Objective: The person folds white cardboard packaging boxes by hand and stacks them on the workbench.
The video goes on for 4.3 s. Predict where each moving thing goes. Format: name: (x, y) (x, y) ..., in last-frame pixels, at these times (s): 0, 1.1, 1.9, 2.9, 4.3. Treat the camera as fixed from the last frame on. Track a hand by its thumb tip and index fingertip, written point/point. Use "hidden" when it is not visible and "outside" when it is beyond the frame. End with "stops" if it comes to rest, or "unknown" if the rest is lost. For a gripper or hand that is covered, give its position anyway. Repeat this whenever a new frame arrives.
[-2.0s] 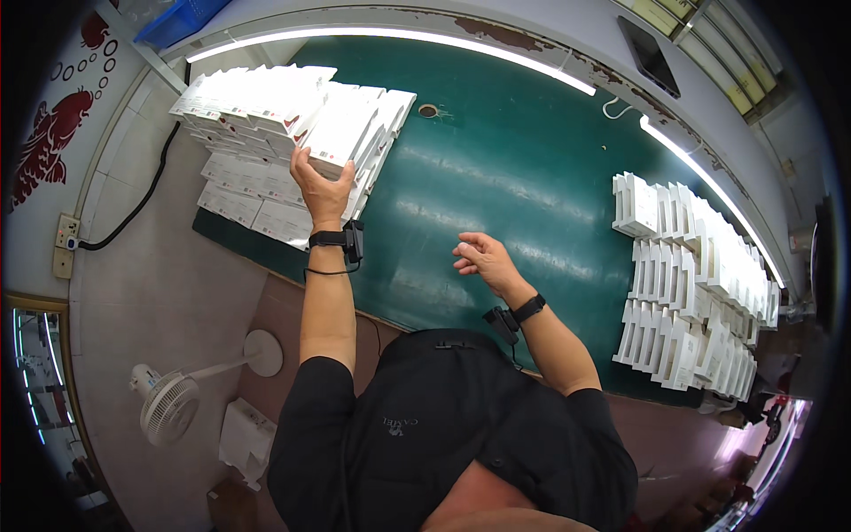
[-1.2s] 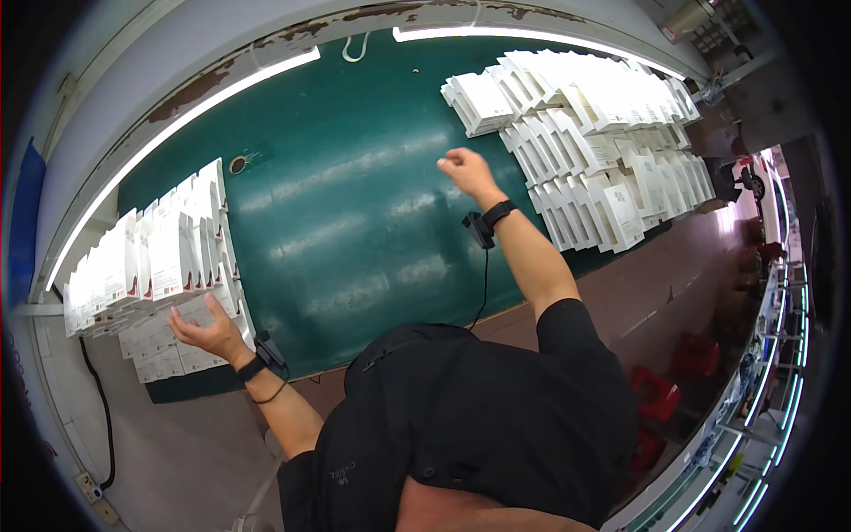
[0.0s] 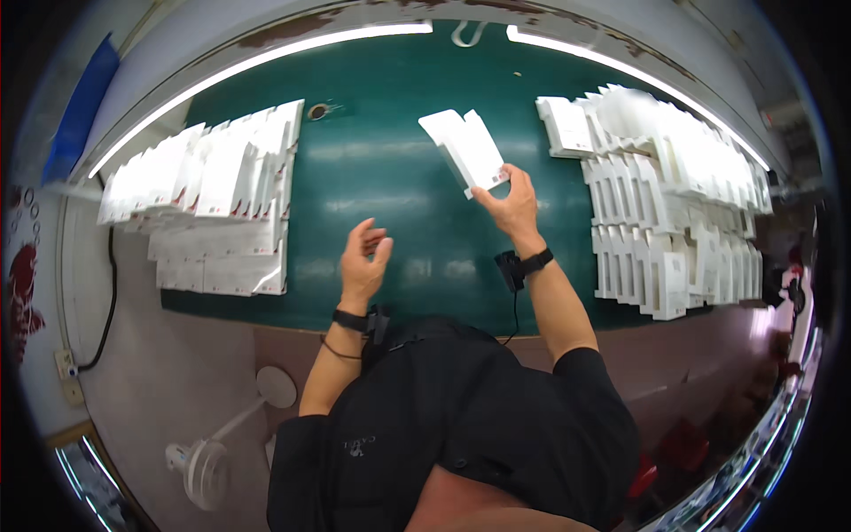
white cardboard box: (468, 153) (307, 205) (207, 182) (208, 173) (208, 173)
left hand: (389, 243)/(374, 222) (333, 257)/(279, 239) (234, 203)/(196, 202) (221, 206)/(188, 206) (362, 260)/(335, 239)
right hand: (477, 189)/(507, 169) (338, 220)/(339, 212) (389, 230)/(388, 223) (455, 216)/(452, 212) (556, 150)/(583, 150)

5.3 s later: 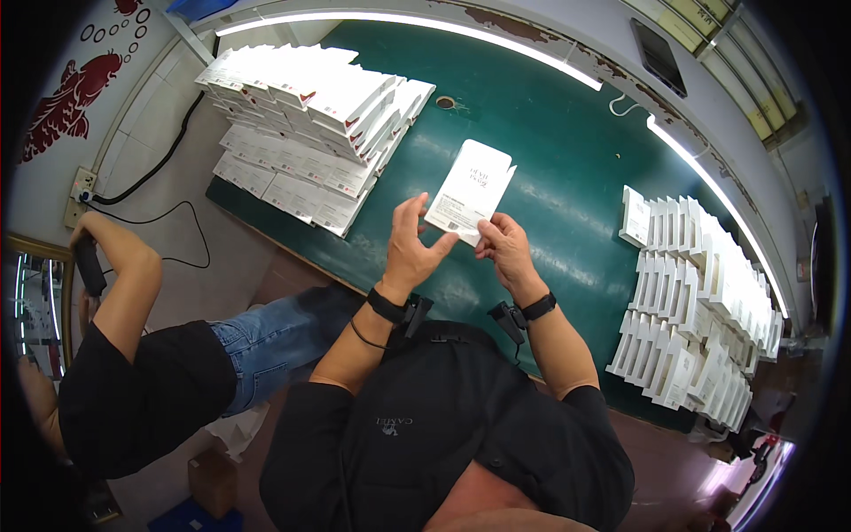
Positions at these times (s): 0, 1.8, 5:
white cardboard box: (471, 190) (340, 87) (332, 77)
left hand: (450, 236)/(426, 200) (354, 114)/(309, 93) (419, 250)/(407, 226)
right hand: (481, 230)/(478, 221) (494, 254)/(488, 252) (495, 270)/(490, 269)

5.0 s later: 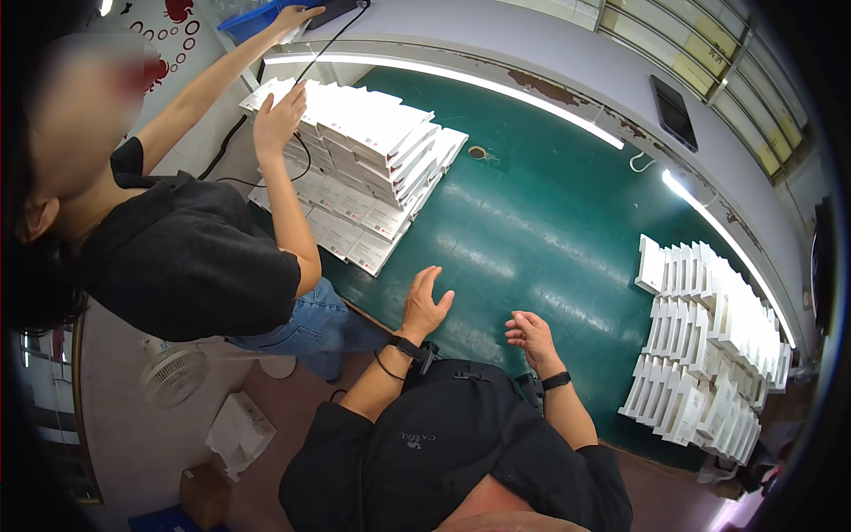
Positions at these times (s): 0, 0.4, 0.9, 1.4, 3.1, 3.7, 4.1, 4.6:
left hand: (449, 294)/(439, 270) (450, 295)/(440, 272) (442, 298)/(437, 276) (449, 297)/(446, 276) (437, 281)/(430, 265) (438, 280)/(431, 264) (439, 279)/(432, 264) (423, 280)/(419, 268)
right hand: (519, 315)/(513, 315) (523, 315)/(517, 314) (582, 319)/(577, 318) (644, 356)/(646, 355) (583, 334)/(582, 330) (576, 335)/(575, 331) (575, 339)/(574, 334) (656, 365)/(667, 363)

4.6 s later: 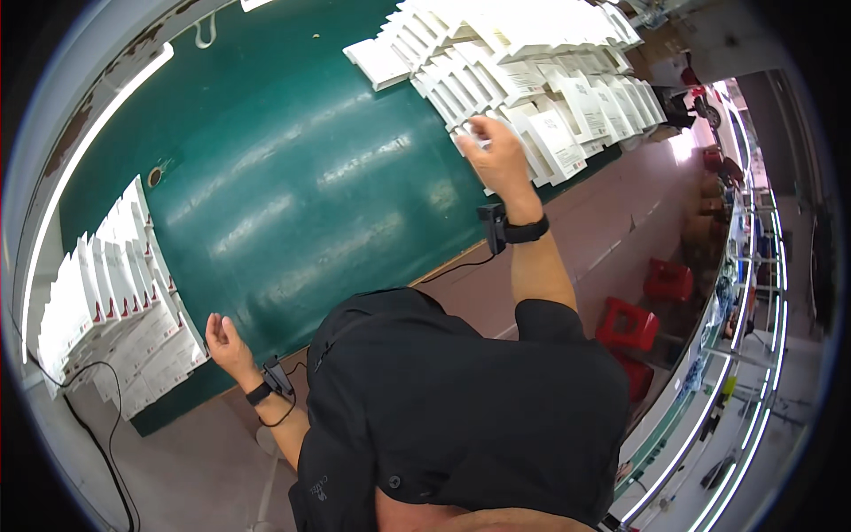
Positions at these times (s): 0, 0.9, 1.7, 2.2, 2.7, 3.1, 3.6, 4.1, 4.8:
white cardboard box: (556, 142) (556, 141) (490, 140) (347, 183) (310, 209) (288, 223) (241, 258) (261, 238) (229, 251)
left hand: (225, 321)/(214, 316) (229, 315)/(219, 308) (245, 302)/(232, 296) (251, 298)/(239, 290) unknown
right hand: (462, 141)/(474, 125) (551, 164)/(583, 157) (515, 171)/(531, 146) (382, 201)/(393, 157) (344, 227)/(354, 175) (326, 242)/(331, 186) (297, 284)/(281, 227) (294, 260)/(286, 235) (299, 262)/(296, 240)

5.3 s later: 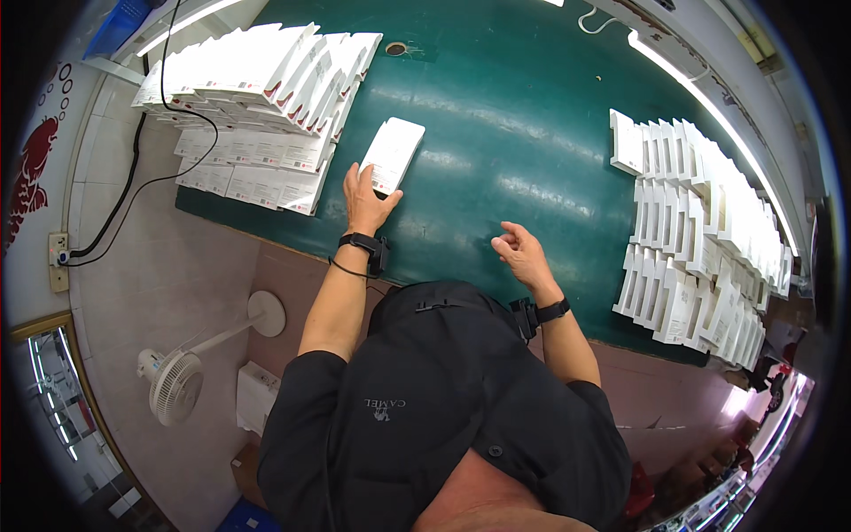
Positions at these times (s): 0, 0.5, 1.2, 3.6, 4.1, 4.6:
white cardboard box: (391, 154) (390, 154) (392, 144) (394, 135) stops
right hand: (496, 243)/(502, 229) (507, 250)/(520, 234) (505, 253)/(517, 235) unknown

